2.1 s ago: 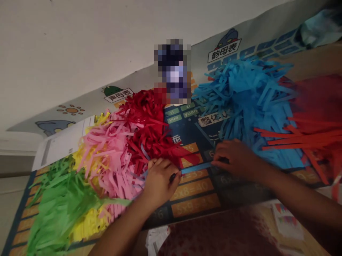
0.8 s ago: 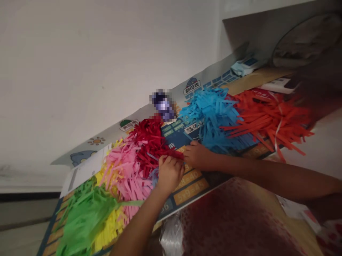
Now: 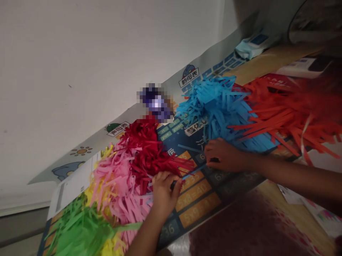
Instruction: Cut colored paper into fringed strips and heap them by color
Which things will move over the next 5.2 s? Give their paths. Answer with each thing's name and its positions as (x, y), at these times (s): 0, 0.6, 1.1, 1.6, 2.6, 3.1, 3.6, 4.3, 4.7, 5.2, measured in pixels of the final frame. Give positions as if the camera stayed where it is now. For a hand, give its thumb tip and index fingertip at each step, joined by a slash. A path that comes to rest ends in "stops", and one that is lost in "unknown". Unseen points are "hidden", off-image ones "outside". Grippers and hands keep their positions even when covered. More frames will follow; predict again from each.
blue fringed paper strip: (193, 171) (194, 170) (193, 171) (189, 182) (193, 211) (185, 203) (182, 227) (182, 240) (194, 232) (200, 238)
left hand: (179, 179)/(179, 181) (179, 177)/(179, 183) (193, 180)/(195, 178) (186, 188)/(189, 183) (197, 218)/(197, 218) (185, 210)/(188, 209) (175, 211)/(180, 211) (164, 197)/(170, 193) (183, 191)/(189, 186) (187, 196)/(190, 191)
right hand: (206, 163)/(211, 164) (206, 162)/(210, 162) (201, 171)/(202, 173) (194, 183)/(195, 186) (196, 208)/(200, 208) (191, 196)/(191, 201) (176, 189)/(178, 194) (170, 161)/(170, 160) (186, 188)/(190, 187) (192, 189)/(193, 189)

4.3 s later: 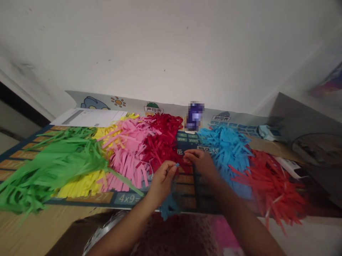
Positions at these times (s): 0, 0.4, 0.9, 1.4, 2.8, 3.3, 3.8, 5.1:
blue fringed paper strip: (170, 199) (180, 202) (181, 208) (179, 206) (195, 198) (199, 179) (189, 199) (183, 224)
thin white string: (274, 201) (274, 201) (274, 201) (274, 201) (274, 201) hidden hidden (214, 182)
left hand: (176, 167)/(177, 169) (188, 173)/(190, 175) (189, 178)/(190, 178) (191, 182)/(193, 174) (201, 179)/(202, 178) (199, 181)/(201, 178) (201, 177)/(199, 177) (195, 203)/(196, 199)
right hand: (184, 153)/(182, 153) (194, 171)/(192, 175) (194, 176)/(193, 178) (194, 177)/(195, 179) (228, 165)/(224, 165) (284, 128)/(287, 128) (279, 132)/(274, 139) (227, 157)/(225, 163)

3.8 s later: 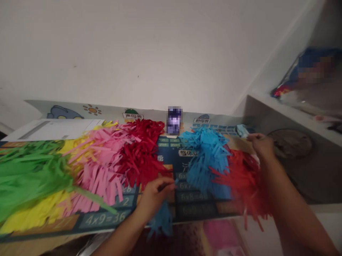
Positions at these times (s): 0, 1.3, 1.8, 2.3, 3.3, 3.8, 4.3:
blue fringed paper strip: (162, 213) (156, 243) hidden hidden hidden hidden hidden
thin white string: hidden (195, 187) (251, 190) stops
left hand: (176, 186)/(175, 186) (171, 216)/(171, 212) unknown
right hand: (249, 132)/(246, 139) (199, 162)/(199, 168) unknown

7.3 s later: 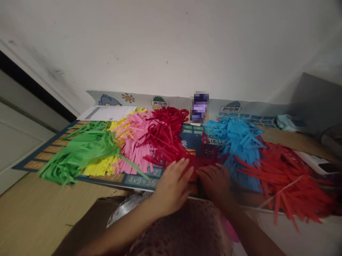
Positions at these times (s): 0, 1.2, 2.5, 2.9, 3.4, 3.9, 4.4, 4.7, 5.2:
dark red fringed paper strip: (196, 166) (211, 178) (198, 170) (197, 169) (197, 170) (203, 168) (207, 166) (198, 164) (201, 166)
left hand: (182, 183)/(188, 169) (199, 179)/(203, 170) (189, 166)/(184, 171) (189, 164)/(184, 167) (188, 165)/(184, 167) (193, 172)/(192, 173) stops
right hand: (202, 173)/(196, 173) (243, 197)/(242, 185) (209, 168)/(209, 172) (207, 166)/(209, 169) (207, 166)/(209, 170) (213, 171)/(210, 170) (224, 167)/(218, 163) (204, 172)/(200, 171) (215, 177)/(208, 171)

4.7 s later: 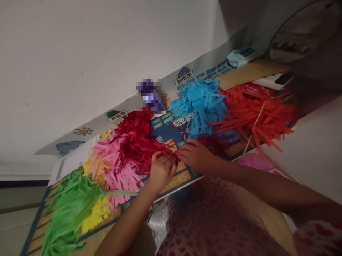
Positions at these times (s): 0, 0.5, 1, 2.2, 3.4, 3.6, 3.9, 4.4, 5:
left hand: (175, 162)/(178, 160) (175, 164)/(179, 162) (170, 160)/(171, 161) (174, 159)/(175, 156) (169, 156)/(169, 159) (169, 155)/(168, 160) (169, 155)/(167, 160) (172, 158)/(176, 155) (172, 155)/(173, 155)
right hand: (185, 158)/(183, 158) (197, 155)/(189, 154) (189, 149)/(192, 151) (188, 147)/(189, 147) (190, 146)/(192, 146) (190, 146)/(193, 146) (190, 146)/(194, 146) (188, 148)/(190, 150) (183, 150)/(185, 149)

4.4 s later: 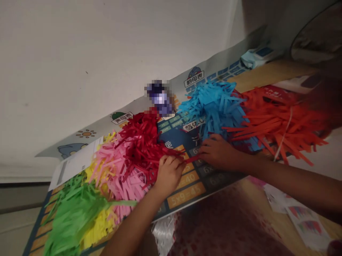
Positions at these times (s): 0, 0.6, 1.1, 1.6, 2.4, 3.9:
dark red fringed paper strip: (190, 160) (188, 160) (189, 159) (192, 158) (188, 156) (163, 201)
left hand: (184, 166)/(188, 164) (184, 163)/(184, 163) (177, 163)/(177, 164) (180, 163)/(188, 160) (188, 161)/(186, 164) (154, 169)/(160, 169)
right hand: (201, 156)/(203, 158) (196, 158)/(197, 156) (201, 154)/(203, 153) (202, 153)/(201, 153) (192, 158)/(194, 161) (175, 130)/(175, 131)

